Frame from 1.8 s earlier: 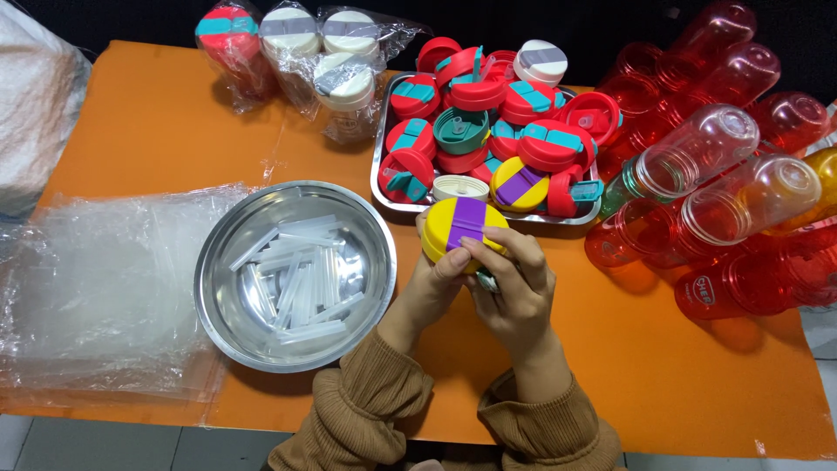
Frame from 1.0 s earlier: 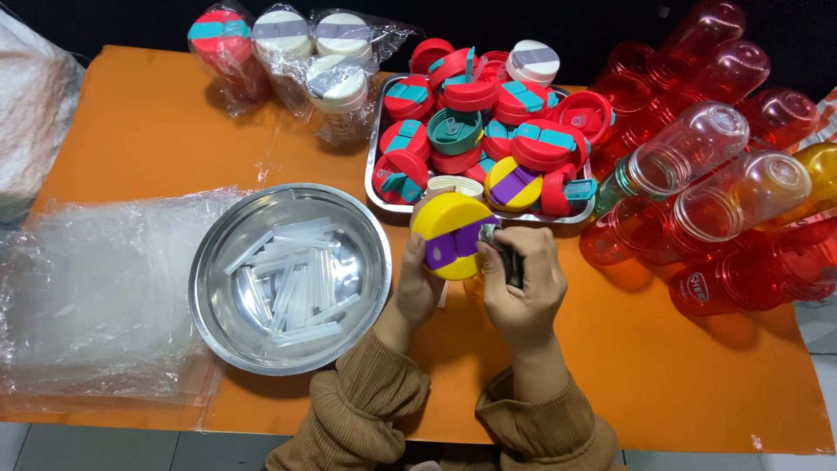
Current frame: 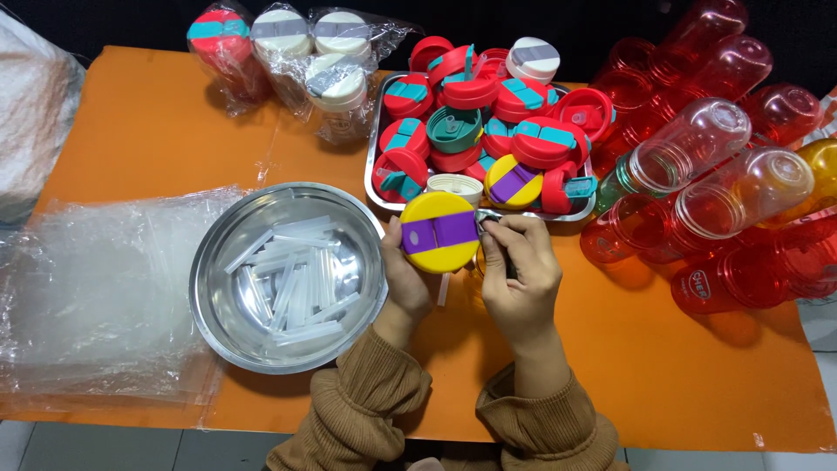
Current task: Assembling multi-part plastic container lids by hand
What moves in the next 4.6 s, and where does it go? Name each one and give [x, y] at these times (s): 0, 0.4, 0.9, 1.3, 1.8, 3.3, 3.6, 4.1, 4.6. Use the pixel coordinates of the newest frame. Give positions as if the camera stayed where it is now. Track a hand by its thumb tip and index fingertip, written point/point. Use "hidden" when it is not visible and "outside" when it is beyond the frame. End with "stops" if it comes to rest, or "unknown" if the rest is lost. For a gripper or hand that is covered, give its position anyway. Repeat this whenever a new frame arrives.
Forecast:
green patterned cloth: [494, 235] [501, 246] [485, 260] [475, 259] [485, 262] [451, 253] [463, 251] [456, 251] [465, 253]
left hand: [397, 222]/[436, 202] [393, 225]/[440, 213] [389, 201]/[435, 198] [416, 220]/[442, 195] [460, 257]/[448, 200] [392, 227]/[436, 190] [405, 228]/[428, 199] [407, 218]/[428, 194] [408, 220]/[423, 192]
right hand: [490, 229]/[486, 225] [501, 231]/[496, 217] [455, 263]/[467, 237] [448, 260]/[460, 222] [483, 259]/[472, 230] [452, 264]/[437, 254] [443, 265]/[434, 241] [470, 269]/[450, 251] [467, 268]/[445, 248]

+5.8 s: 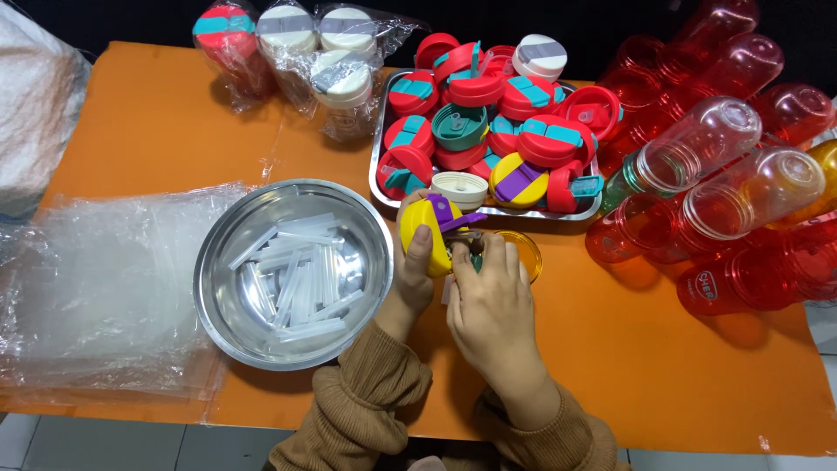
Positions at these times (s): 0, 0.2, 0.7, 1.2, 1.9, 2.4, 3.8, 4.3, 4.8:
yellow lid with purple flap: [433, 234] [432, 233] [436, 232] [455, 239] [467, 234] [461, 237] stops
green patterned cloth: [472, 256] [462, 258] [461, 258] [481, 252] [525, 254] [514, 237] [508, 231] [512, 215] [509, 226]
left hand: [422, 227]/[432, 192] [408, 216]/[429, 193] [403, 221]/[441, 202] [424, 207]/[467, 196] [477, 249]/[463, 196] [487, 262]/[452, 196] [475, 248]/[453, 201] [469, 247]/[446, 203] [464, 242]/[444, 200]
right hand: [461, 276]/[458, 251] [470, 278]/[451, 254] [465, 280]/[445, 258] [499, 256]/[478, 242] [527, 240]/[525, 226] [504, 241]/[482, 232] [508, 239]/[481, 217] [511, 229]/[483, 206] [507, 238]/[485, 216]

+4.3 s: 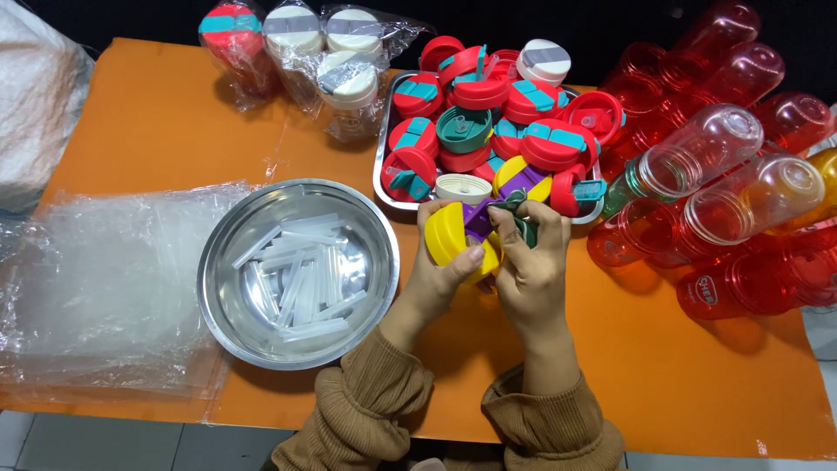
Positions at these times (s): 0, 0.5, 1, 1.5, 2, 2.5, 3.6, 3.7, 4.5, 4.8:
yellow lid with purple flap: [462, 241] [461, 240] [464, 241] [461, 239] [452, 238] [463, 236] [494, 259] [486, 252] [455, 229] [460, 229]
green patterned cloth: [518, 218] [515, 229] [532, 233] [525, 283] [502, 281] [485, 285] [517, 298] [508, 291] [498, 268] [501, 256]
left hand: [475, 249]/[451, 205] [469, 245]/[449, 203] [478, 252]/[456, 204] [477, 251]/[452, 201] [443, 252]/[440, 199] [467, 236]/[463, 211] [497, 265]/[501, 239] [484, 254]/[493, 231] [415, 228]/[446, 202] [430, 238]/[428, 208]
right hand: [517, 232]/[490, 209] [513, 241]/[492, 219] [558, 233]/[546, 206] [507, 267]/[500, 236] [473, 269]/[473, 247] [465, 258]/[470, 241] [496, 268]/[489, 266] [486, 261]/[480, 257] [483, 255]/[488, 252] [481, 251]/[475, 250]

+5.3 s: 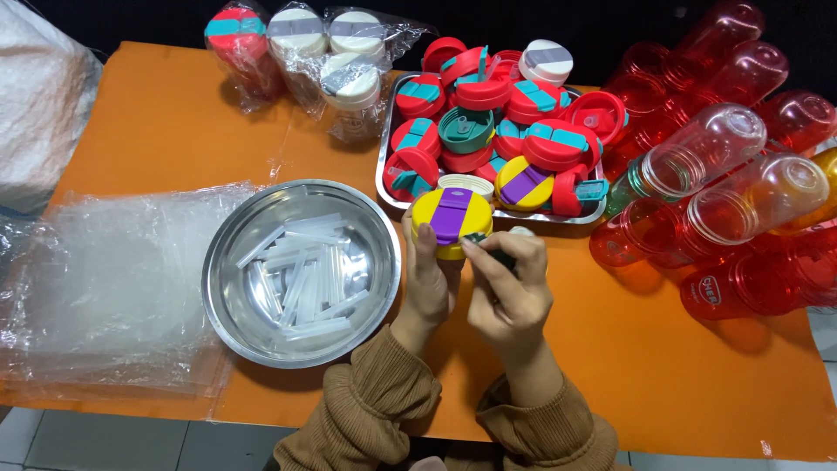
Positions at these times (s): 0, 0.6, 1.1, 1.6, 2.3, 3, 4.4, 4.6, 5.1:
yellow lid with purple flap: [451, 222] [455, 220] [449, 225] [449, 219] [450, 220] [444, 232] [467, 235] [454, 224] [456, 215]
green patterned cloth: [498, 254] [503, 250] [502, 248] [473, 250] [494, 249] [495, 231] [512, 256] [513, 264] [533, 229]
left hand: [419, 228]/[427, 200] [415, 222]/[432, 190] [397, 225]/[464, 197] [424, 232]/[444, 197] [428, 237]/[464, 205] [400, 218]/[436, 196] [416, 234]/[473, 202] [389, 219]/[463, 199] [403, 205]/[466, 198]
right hand: [476, 251]/[462, 246] [483, 252]/[459, 251] [487, 255]/[469, 246] [459, 269]/[435, 262] [476, 261]/[460, 253] [498, 240]/[489, 233] [516, 243]/[507, 236] [509, 236]/[508, 221] [524, 212]/[526, 203]

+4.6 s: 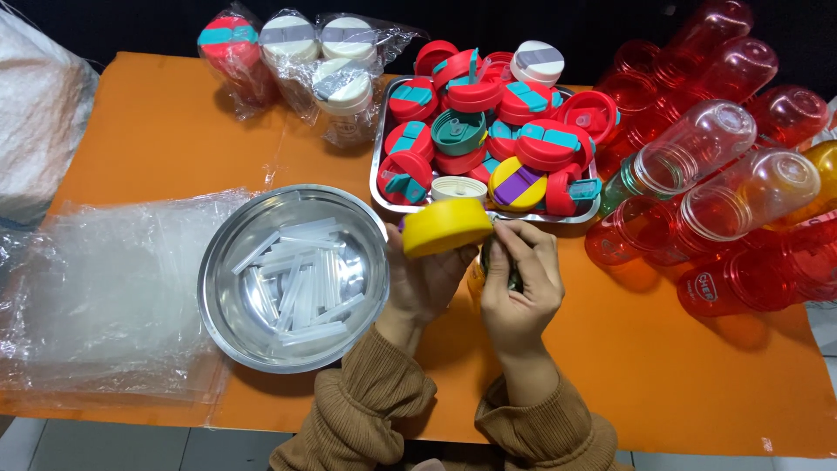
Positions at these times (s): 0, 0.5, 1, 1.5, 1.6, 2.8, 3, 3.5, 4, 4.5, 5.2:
yellow lid with purple flap: [446, 226] [449, 217] [464, 232] [461, 241] [455, 240] [461, 248] [460, 247] [453, 243] [442, 238] [450, 239] [476, 266]
green patterned cloth: [504, 266] [523, 231] [489, 226] [473, 219] [465, 218] hidden hidden [467, 236] [459, 250] [471, 258] [485, 250]
left hand: [381, 223]/[455, 201] [396, 209]/[458, 201] [408, 223]/[481, 224] [401, 220]/[480, 213] [397, 219]/[480, 217] [419, 219]/[475, 222] [415, 219]/[473, 233] [404, 216]/[461, 207] [393, 221]/[449, 214] [403, 214]/[460, 209] [438, 229]/[493, 236]
right hand: [500, 238]/[498, 223] [513, 214]/[514, 205] [494, 242]/[474, 210] [476, 224]/[463, 208] [467, 217]/[464, 210] [464, 226]/[465, 227] [475, 232]/[480, 239] [473, 245]/[468, 237] [472, 263]/[453, 255] [490, 255]/[467, 250] [485, 253]/[471, 248]

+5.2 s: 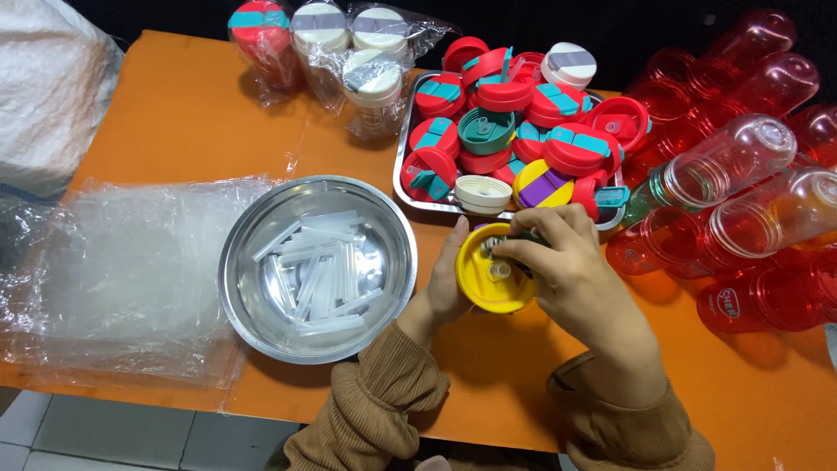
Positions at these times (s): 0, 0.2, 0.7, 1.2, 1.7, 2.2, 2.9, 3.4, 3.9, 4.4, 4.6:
yellow lid with purple flap: [497, 267] [503, 280] [491, 259] [480, 247] [472, 246] [472, 242] [460, 241] [461, 243] [476, 241] [466, 226] [466, 235]
green patterned cloth: [511, 251] [512, 254] [507, 248] [466, 267] [472, 268] [477, 266] [456, 269] [471, 264] [494, 261] [467, 252] [488, 253]
left hand: [460, 227]/[516, 237] [476, 228]/[527, 240] [444, 212]/[508, 221] [429, 215]/[490, 215] [423, 216]/[486, 219] [429, 209]/[485, 214] [409, 223]/[462, 217] [422, 217]/[453, 205] [436, 200]/[488, 203] [421, 206]/[468, 190] [420, 208]/[463, 189]
right hand: [511, 255]/[497, 249] [502, 266]/[486, 266] [518, 256]/[506, 252] [488, 289]/[468, 263] [494, 317]/[459, 271] [502, 301]/[452, 265] [484, 298]/[457, 275] [488, 270]/[477, 265] [505, 271]/[499, 260] [496, 268]/[475, 258] [519, 256]/[487, 255]

